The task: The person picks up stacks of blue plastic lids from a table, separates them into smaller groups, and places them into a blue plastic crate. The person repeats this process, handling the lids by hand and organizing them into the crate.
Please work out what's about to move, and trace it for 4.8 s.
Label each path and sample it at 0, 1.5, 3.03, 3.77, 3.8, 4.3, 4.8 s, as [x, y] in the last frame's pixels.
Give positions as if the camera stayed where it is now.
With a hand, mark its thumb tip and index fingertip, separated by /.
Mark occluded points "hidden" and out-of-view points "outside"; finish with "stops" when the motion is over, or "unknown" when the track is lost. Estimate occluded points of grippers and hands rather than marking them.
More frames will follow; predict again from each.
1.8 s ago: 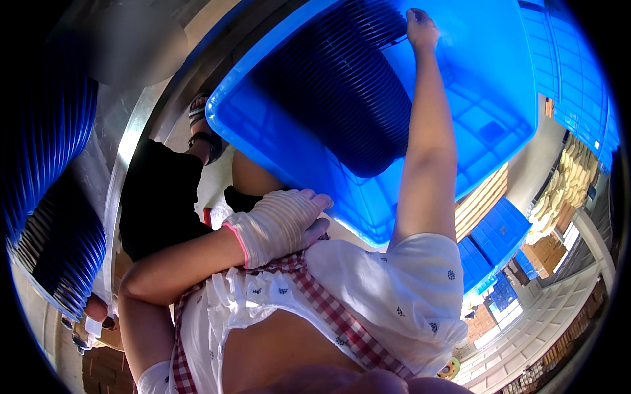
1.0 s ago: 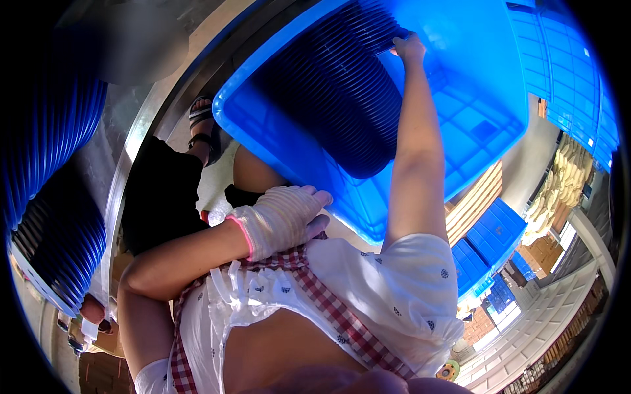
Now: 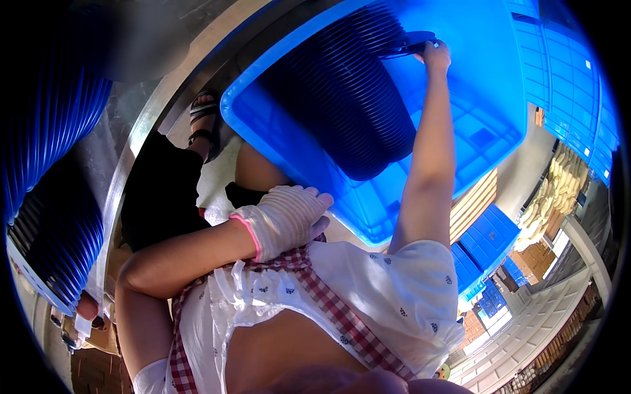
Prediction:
small stack of blue plastic lids: [407, 45] [388, 47] hidden hidden hidden hidden hidden
stack of blue plastic lids: hidden [35, 276] [32, 234] [35, 229] [35, 229] [39, 216] [44, 274]
left hand: [323, 220]/[322, 203] [322, 219]/[322, 204] [40, 252]/[36, 222] [41, 246]/[41, 223] [40, 244]/[42, 224] [38, 224]/[48, 222] [32, 281]/[27, 267]
right hand: [427, 40]/[440, 42] [402, 38]/[414, 31] [215, 205]/[207, 200] [87, 194]/[95, 157] [90, 200]/[94, 164] [231, 179]/[220, 164] [234, 181]/[222, 170]

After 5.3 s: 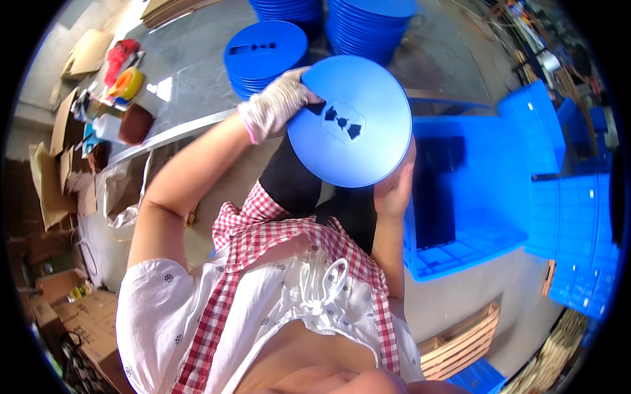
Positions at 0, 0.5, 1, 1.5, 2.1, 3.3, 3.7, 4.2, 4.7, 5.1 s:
stack of blue plastic lids: [350, 121] [373, 166] [345, 194] [316, 198] [302, 204] [300, 208] [297, 199] [298, 195] [304, 196] [297, 198]
left hand: [321, 100]/[329, 77] [342, 148]/[351, 137] [323, 189]/[322, 151] [325, 180]/[326, 157] [318, 186]/[320, 162] [328, 180]/[326, 167] [280, 191]/[308, 158] [298, 148]/[307, 146] [264, 168]/[278, 162] [279, 172]/[280, 157]
right hand: [413, 161]/[407, 131] [432, 185]/[433, 160] [378, 201]/[393, 177] [345, 196]/[350, 166] [329, 201]/[330, 167] [324, 199]/[328, 167] [330, 198]/[332, 167] [324, 198]/[332, 163] [344, 211]/[343, 177] [349, 217]/[344, 202]

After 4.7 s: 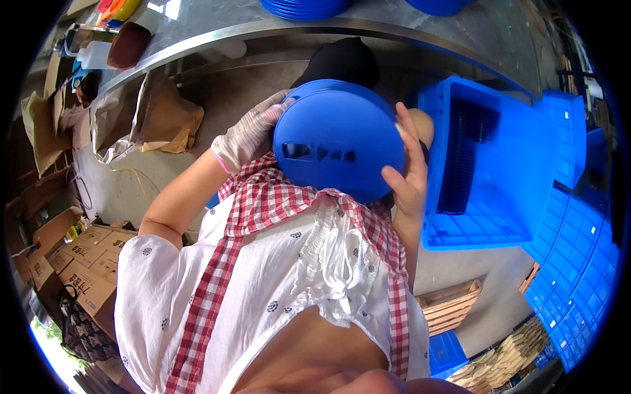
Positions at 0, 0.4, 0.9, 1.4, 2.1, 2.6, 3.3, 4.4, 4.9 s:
stack of blue plastic lids: [338, 143] [331, 145] [321, 143] [349, 141] [479, 184] [485, 172] [478, 159] [478, 161] [493, 174]
left hand: [289, 100]/[303, 92] [309, 108]/[307, 86] [283, 117]/[304, 89] [314, 142]/[307, 112] [475, 170]/[457, 176] [481, 155]/[471, 168] [470, 196]/[464, 197] [441, 179]/[442, 174] [436, 185]/[438, 181]
right hand: [385, 172]/[389, 129] [390, 181]/[389, 163] [385, 197]/[393, 114] [382, 158]/[403, 124] [499, 192]/[497, 183] [500, 172]/[497, 170] [498, 150]/[493, 157] [487, 158]/[490, 168] [497, 189]/[507, 198]

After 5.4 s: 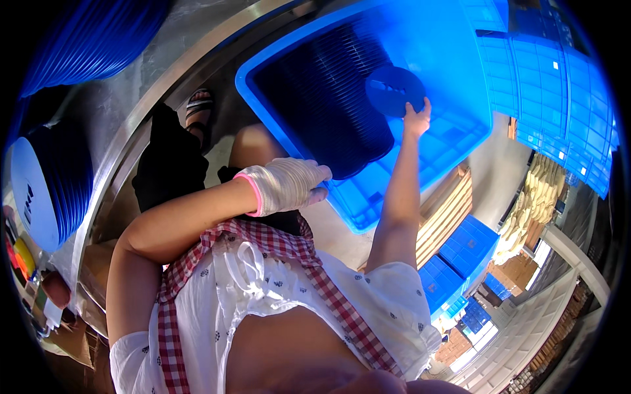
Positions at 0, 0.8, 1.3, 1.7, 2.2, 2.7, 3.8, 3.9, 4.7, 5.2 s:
stack of blue plastic lids: [395, 91] [379, 70] hidden hidden hidden hidden hidden hidden hidden hidden
stack of blue plastic lids: [36, 194] [36, 194] [36, 194] [36, 194] [36, 194] [41, 184] [37, 255] [59, 273] [194, 266] [172, 263]
left hand: [320, 193]/[324, 177] [308, 198]/[311, 183] [315, 190]/[321, 172] [215, 260]/[220, 236] [29, 179]/[24, 169] [39, 176]/[45, 168] [31, 240]/[25, 223] [46, 251]/[35, 230] [177, 259]/[169, 219] [152, 250]/[149, 211]
right hand: [408, 103]/[426, 97] [376, 72]/[393, 62] [379, 67]/[379, 58] [239, 163]/[228, 151] [209, 185]/[203, 175] [210, 188]/[203, 177] [207, 189]/[200, 177] [207, 193]/[198, 170] [250, 228]/[244, 180] [265, 299]/[251, 288]

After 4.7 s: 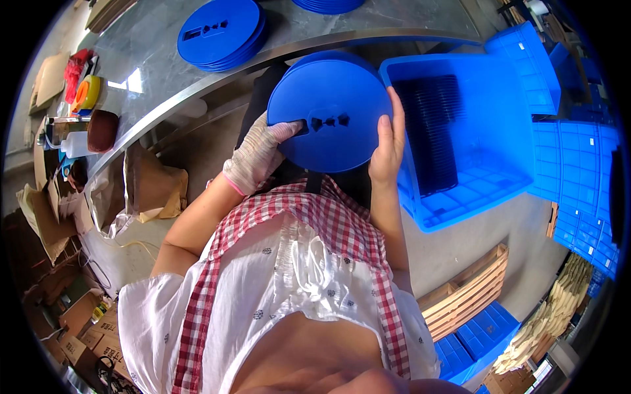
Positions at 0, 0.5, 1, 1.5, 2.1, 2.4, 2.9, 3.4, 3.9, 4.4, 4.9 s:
stack of blue plastic lids: [330, 115] [319, 98] [316, 105] [320, 111] [326, 128] [327, 117] [306, 113] [302, 114] [313, 116] [357, 131] [359, 145]
left hand: [301, 121]/[304, 104] [277, 111]/[291, 91] [285, 107]/[302, 89] [284, 108]/[300, 90] [297, 108]/[314, 93] [288, 106]/[305, 91] [279, 104]/[296, 89] [285, 101]/[301, 87] [295, 99]/[309, 88] [345, 110]/[351, 114] [343, 124]/[342, 122]
right hand: [380, 119]/[388, 91] [378, 164]/[378, 137] [345, 211]/[339, 175] [402, 141]/[423, 118] [404, 68]/[400, 76] [442, 113]/[436, 100] [394, 186]/[395, 156] [412, 131]/[434, 109] [423, 136]/[437, 110] [388, 154]/[407, 113] [372, 164]/[398, 137]

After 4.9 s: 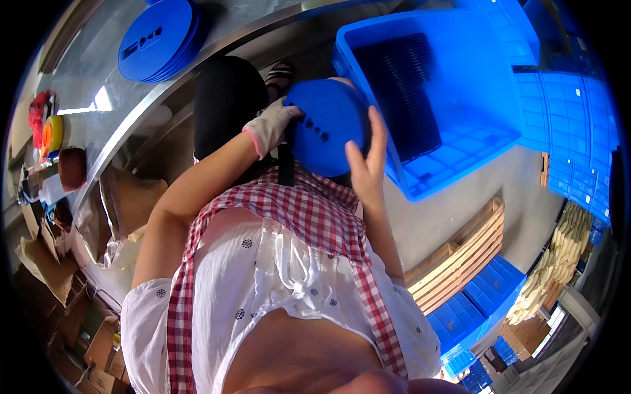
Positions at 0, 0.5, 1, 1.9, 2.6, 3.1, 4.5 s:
stack of blue plastic lids: [327, 127] [329, 147] [376, 128] [412, 111] [430, 132] [413, 182] [399, 152]
small stack of blue plastic lids: hidden hidden hidden hidden hidden [450, 120] [435, 109]
left hand: [308, 105]/[308, 101] [304, 128]/[299, 119] [358, 119]/[342, 98] [394, 87]/[383, 76] [411, 101]/[416, 95] [417, 146]/[415, 155] [394, 115]/[394, 124]
right hand: [345, 145]/[370, 111] [346, 167]/[377, 137] [397, 147]/[408, 123] [463, 137]/[457, 119] [450, 157]/[464, 148] [461, 120]/[473, 120] [442, 99]/[455, 100]

